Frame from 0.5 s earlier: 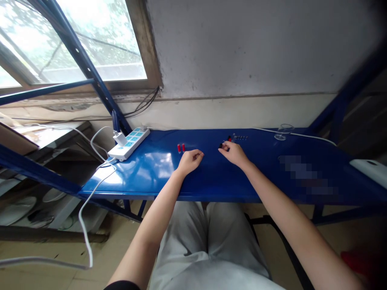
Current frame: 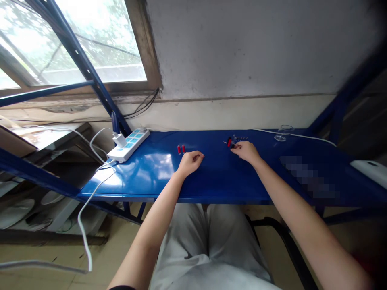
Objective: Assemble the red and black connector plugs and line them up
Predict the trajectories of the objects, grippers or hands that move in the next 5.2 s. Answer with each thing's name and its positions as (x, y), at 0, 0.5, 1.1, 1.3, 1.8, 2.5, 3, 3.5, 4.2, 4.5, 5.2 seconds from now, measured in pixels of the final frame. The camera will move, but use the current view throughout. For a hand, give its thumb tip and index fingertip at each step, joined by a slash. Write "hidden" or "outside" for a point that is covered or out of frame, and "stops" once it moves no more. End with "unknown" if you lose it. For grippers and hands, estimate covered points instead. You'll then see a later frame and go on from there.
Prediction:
red connector plug: (183, 149) (183, 149) (183, 149) (183, 149) hidden hidden (186, 151) (202, 149) (201, 149) (199, 148) (193, 147)
left hand: (203, 156)/(204, 159) (203, 156)/(203, 159) (202, 156)/(203, 159) (203, 156)/(203, 159) (181, 145)/(184, 146) (186, 152)/(183, 142) (185, 150)/(188, 148) (199, 149)/(200, 146) (198, 148)/(198, 147) (195, 145)/(196, 150) (189, 143)/(190, 149)
right hand: (232, 151)/(235, 151) (230, 148)/(232, 149) (231, 148)/(232, 148) (235, 150)/(234, 148) (233, 148)/(235, 149) (236, 150)/(241, 150) (205, 153)/(210, 154) (209, 143)/(209, 153) (207, 147)/(207, 150) stops

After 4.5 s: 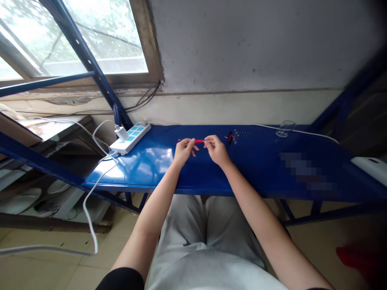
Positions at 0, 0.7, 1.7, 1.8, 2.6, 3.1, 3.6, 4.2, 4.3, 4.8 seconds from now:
red connector plug: (199, 141) (193, 140) (198, 146) (200, 144) (237, 140) (234, 143) (233, 144) stops
clear plug sleeve: (205, 141) (202, 140) hidden hidden hidden hidden hidden hidden hidden (237, 145)
left hand: (195, 139)/(196, 144) (190, 136)/(190, 142) (197, 140)/(199, 143) (194, 140)/(197, 142) (182, 141)/(186, 147) (179, 141)/(184, 147) (180, 141)/(184, 147) (177, 141)/(182, 147) stops
right hand: (206, 141)/(205, 140) (207, 141)/(207, 142) (196, 150)/(198, 152) (198, 147)/(200, 148) (235, 143)/(236, 145) (233, 147)/(234, 148) (231, 147)/(231, 148) (231, 147)/(231, 148) (231, 146)/(232, 147) (236, 147)/(236, 148)

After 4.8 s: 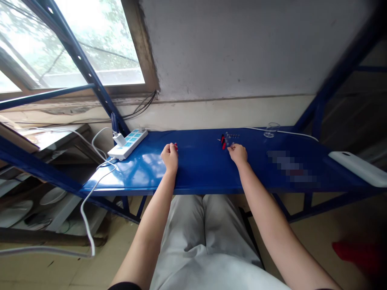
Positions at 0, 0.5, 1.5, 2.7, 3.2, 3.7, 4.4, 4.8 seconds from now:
red connector plug: (177, 147) (177, 147) (196, 136) (201, 149) (201, 147) (201, 146) (201, 149) (200, 150)
clear plug sleeve: hidden hidden (201, 135) hidden (206, 146) (203, 146) (198, 146) hidden
left hand: (172, 144)/(177, 149) (166, 140)/(165, 136) (191, 129)/(194, 134) (196, 144)/(197, 150) (200, 145)/(198, 146) (200, 146)/(197, 147) (201, 149)/(199, 149) (196, 148)/(195, 149)
right hand: (229, 148)/(229, 149) (227, 149)/(229, 149) (213, 138)/(213, 139) (205, 146)/(204, 151) (206, 146)/(205, 146) (206, 147)/(202, 144) (205, 147)/(201, 145) (200, 151)/(199, 150)

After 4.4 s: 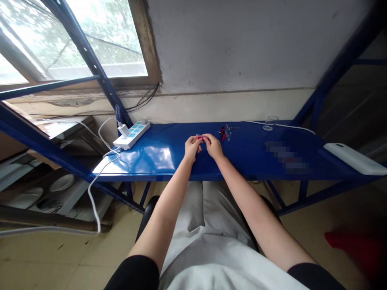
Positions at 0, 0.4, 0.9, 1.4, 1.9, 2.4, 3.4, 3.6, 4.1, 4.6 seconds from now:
red connector plug: (201, 139) (200, 140) (200, 141) (207, 138) (229, 145) (225, 140) stops
clear plug sleeve: (199, 136) hidden hidden hidden hidden hidden (229, 140) stops
left hand: (202, 139)/(199, 139) (197, 138)/(196, 139) (197, 139)/(197, 138) (193, 139)/(194, 139) stops
right hand: (205, 137)/(202, 136) (201, 141)/(200, 140) (199, 144)/(198, 142) (205, 140)/(206, 140) (227, 144)/(232, 145) (224, 142)/(227, 142) (228, 144)/(230, 142) stops

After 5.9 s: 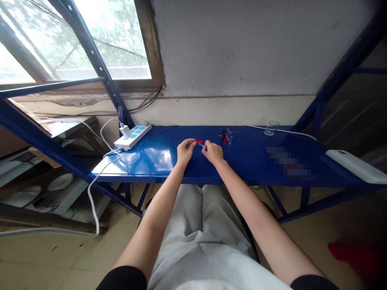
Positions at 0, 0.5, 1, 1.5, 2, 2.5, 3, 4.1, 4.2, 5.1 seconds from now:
red connector plug: (199, 142) (199, 141) (200, 142) (203, 148) (200, 144) (202, 140) (182, 138) (179, 140) stops
clear plug sleeve: (202, 145) (205, 144) (206, 144) hidden hidden hidden hidden hidden hidden (180, 146)
left hand: (196, 142)/(196, 141) (196, 142)/(196, 142) (196, 143)/(197, 142) (201, 147)/(201, 146) (203, 147)/(201, 145) (206, 143)/(203, 145) (185, 142)/(182, 144) (180, 143)/(174, 141) (181, 139)/(178, 139) (224, 145)/(227, 134)
right hand: (206, 148)/(206, 146) (208, 147)/(208, 146) (208, 147)/(208, 146) (207, 149)/(207, 146) (202, 147)/(203, 147) (205, 145)/(205, 145) (206, 144)/(205, 143) (208, 142)/(208, 142) (213, 138)/(213, 140) (231, 145)/(232, 143)

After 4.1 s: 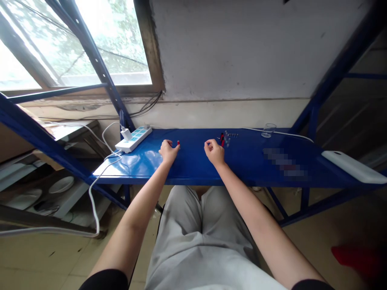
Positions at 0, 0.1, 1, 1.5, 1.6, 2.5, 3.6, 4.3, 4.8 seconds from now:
red connector plug: (223, 143) hidden hidden hidden hidden (205, 143) (205, 145) (208, 147) (207, 148)
clear plug sleeve: (228, 144) hidden hidden hidden hidden (215, 139) (210, 147) hidden hidden
left hand: (179, 146)/(173, 144) (180, 142)/(177, 141) (222, 148)/(225, 137) (221, 145)/(224, 142) (221, 144)/(222, 144) (202, 145)/(202, 145) (201, 145)/(202, 142) (206, 149)/(208, 145) (206, 148)/(207, 147)
right hand: (207, 144)/(206, 144) (211, 141)/(211, 142) (229, 147)/(230, 145) (227, 147)/(229, 146) (227, 147)/(229, 146) (215, 145)/(215, 144) (212, 149)/(211, 150) stops

